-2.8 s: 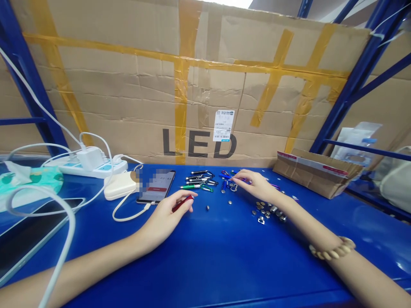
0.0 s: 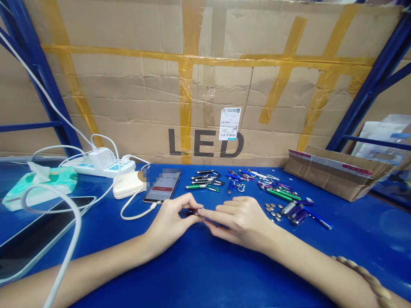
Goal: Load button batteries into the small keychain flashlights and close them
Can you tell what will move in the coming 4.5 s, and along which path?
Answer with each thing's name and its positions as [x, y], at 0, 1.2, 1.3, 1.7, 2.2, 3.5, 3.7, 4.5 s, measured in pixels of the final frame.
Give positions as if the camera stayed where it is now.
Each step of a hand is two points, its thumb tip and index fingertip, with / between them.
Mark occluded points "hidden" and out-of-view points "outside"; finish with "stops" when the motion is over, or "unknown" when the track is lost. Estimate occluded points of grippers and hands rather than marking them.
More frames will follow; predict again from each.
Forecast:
red keychain flashlight body: [192, 212] [192, 206] [196, 208] [198, 211] [200, 211] [196, 209] [196, 209] [192, 200]
silver button battery: hidden [234, 206] [233, 206] [232, 208] [228, 203] [206, 208] hidden hidden
left hand: [202, 215]/[199, 216] [204, 208]/[207, 204] [206, 211]/[210, 206] [208, 214]/[212, 208] [208, 214]/[211, 209] [206, 213]/[215, 210] [204, 211]/[214, 208] [201, 200]/[201, 199]
right hand: [208, 219]/[201, 216] [233, 206]/[233, 206] [233, 206]/[232, 207] [234, 210]/[233, 210] [228, 205]/[225, 202] [214, 212]/[205, 212] [213, 214]/[204, 215] [259, 215]/[255, 208]

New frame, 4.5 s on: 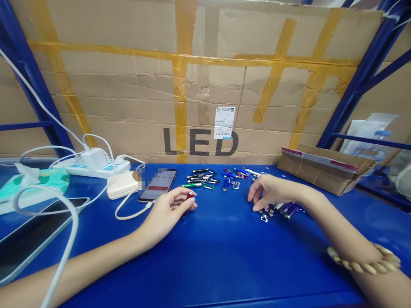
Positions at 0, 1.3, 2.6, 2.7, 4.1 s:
red keychain flashlight body: [187, 198] [189, 201] [192, 210] [188, 202] [190, 205]
small flashlight end cap: [225, 189] [225, 189] [225, 189] [225, 189] [217, 196]
silver button battery: hidden [224, 205] [202, 210] hidden hidden
left hand: [195, 198]/[196, 197] [199, 203]/[200, 200] [202, 214]/[205, 211] [199, 204]/[202, 202] [199, 204]/[205, 205]
right hand: [252, 211]/[249, 204] [225, 206]/[225, 206] [208, 210]/[212, 205] [226, 206]/[230, 205] [217, 197]/[215, 197]

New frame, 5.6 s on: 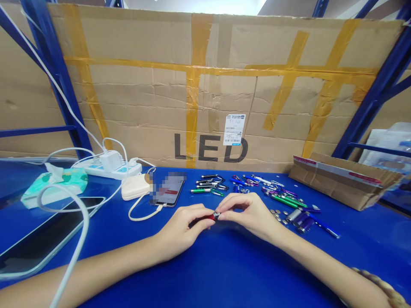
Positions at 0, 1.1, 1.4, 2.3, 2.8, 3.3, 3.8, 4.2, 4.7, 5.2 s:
red keychain flashlight body: [205, 218] [203, 225] [211, 230] [203, 213] [210, 229] [216, 237] [203, 218] stops
small flashlight end cap: [216, 216] [218, 220] [218, 231] [217, 220] [218, 229] [223, 237] [216, 217] [215, 214] [217, 212] [218, 210]
left hand: [213, 220]/[219, 226] [213, 225]/[220, 221] [210, 229]/[226, 228] [208, 215]/[216, 217] [208, 227]/[208, 238] [209, 231]/[212, 247] [212, 221]/[212, 219] [210, 217]/[212, 219] [213, 216]/[218, 222] [214, 216]/[218, 222]
right hand: [217, 216]/[217, 215] [223, 217]/[224, 226] [217, 230]/[217, 243] [216, 219]/[218, 221] [219, 226]/[221, 241] [216, 239]/[222, 249] [213, 216]/[215, 216] [217, 214]/[214, 215] [223, 211]/[216, 213] [224, 209]/[218, 211]

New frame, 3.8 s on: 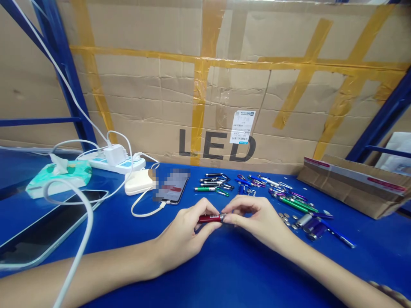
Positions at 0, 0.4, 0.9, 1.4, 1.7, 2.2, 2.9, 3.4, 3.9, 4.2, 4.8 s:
red keychain flashlight body: [209, 219] [208, 219] [211, 217] [210, 219] [210, 219] [212, 227] [216, 229] [215, 221] [213, 224] [212, 216] [215, 232]
small flashlight end cap: [223, 218] [222, 216] [224, 213] [226, 212] [226, 212] [227, 224] [224, 227] [222, 220] [221, 223] [222, 218] [226, 235]
left hand: [219, 222]/[218, 221] [217, 218]/[218, 220] [219, 217]/[224, 223] [220, 218]/[224, 224] [220, 220]/[223, 226] [219, 227]/[219, 236] [216, 231]/[219, 237] [216, 223]/[224, 222] [219, 224]/[224, 232] [219, 216]/[220, 224] [219, 236]/[216, 238]
right hand: [220, 217]/[222, 217] [224, 216]/[221, 217] [232, 212]/[224, 215] [232, 210]/[226, 212] [232, 211]/[228, 215] [229, 220]/[230, 230] [219, 230]/[228, 248] [221, 220]/[226, 238] [221, 224]/[226, 238] [233, 218]/[222, 215] [234, 229]/[233, 232]

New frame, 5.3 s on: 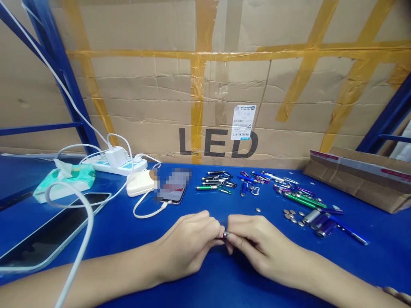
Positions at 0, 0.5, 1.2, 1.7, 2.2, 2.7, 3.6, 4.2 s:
red keychain flashlight body: [219, 237] [214, 222] [210, 220] [211, 215] [205, 212] [208, 215] [222, 214] [226, 212]
small flashlight end cap: [226, 235] [225, 221] [224, 214] [225, 213] [237, 203] [244, 195] stops
left hand: [218, 234]/[212, 250] [218, 224]/[217, 229] [219, 218]/[223, 215] [220, 215]/[221, 221] [215, 210]/[217, 211] [219, 217]/[220, 220] [214, 215]/[218, 213] [211, 218]/[215, 218]
right hand: [226, 232]/[233, 256] [221, 222]/[228, 243] [222, 216]/[227, 218] [224, 212]/[227, 216] [236, 202]/[242, 208] [256, 198]/[256, 199] [222, 217]/[214, 213] [227, 213]/[221, 210]

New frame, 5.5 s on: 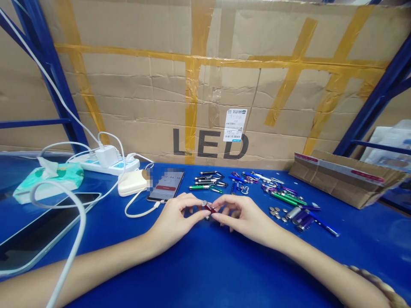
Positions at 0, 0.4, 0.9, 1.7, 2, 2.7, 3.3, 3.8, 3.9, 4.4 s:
red keychain flashlight body: [211, 209] [198, 197] [200, 204] [202, 206] [203, 207] [201, 204] [202, 204] [203, 209] [203, 209] [200, 204]
silver button battery: hidden [213, 218] [213, 218] [213, 218] [213, 218] [213, 218] [214, 220] [216, 203] [215, 203] hidden
silver button battery: hidden [203, 213] [207, 220] [220, 197] [214, 203] hidden hidden hidden hidden hidden
left hand: [209, 211]/[211, 211] [201, 197]/[200, 195] [206, 209]/[208, 204] [207, 208]/[212, 204] [208, 209]/[214, 207] [205, 207]/[211, 205] [207, 208]/[210, 206] [207, 210]/[215, 210] [207, 210]/[215, 210] [206, 207]/[212, 207]
right hand: [211, 215]/[210, 212] [214, 223]/[204, 206] [210, 225]/[204, 222] [222, 199]/[220, 199] [219, 204]/[216, 203] [215, 203]/[215, 205] [213, 223]/[215, 218] [219, 204]/[213, 196] [219, 206]/[209, 195] [219, 213]/[207, 197]

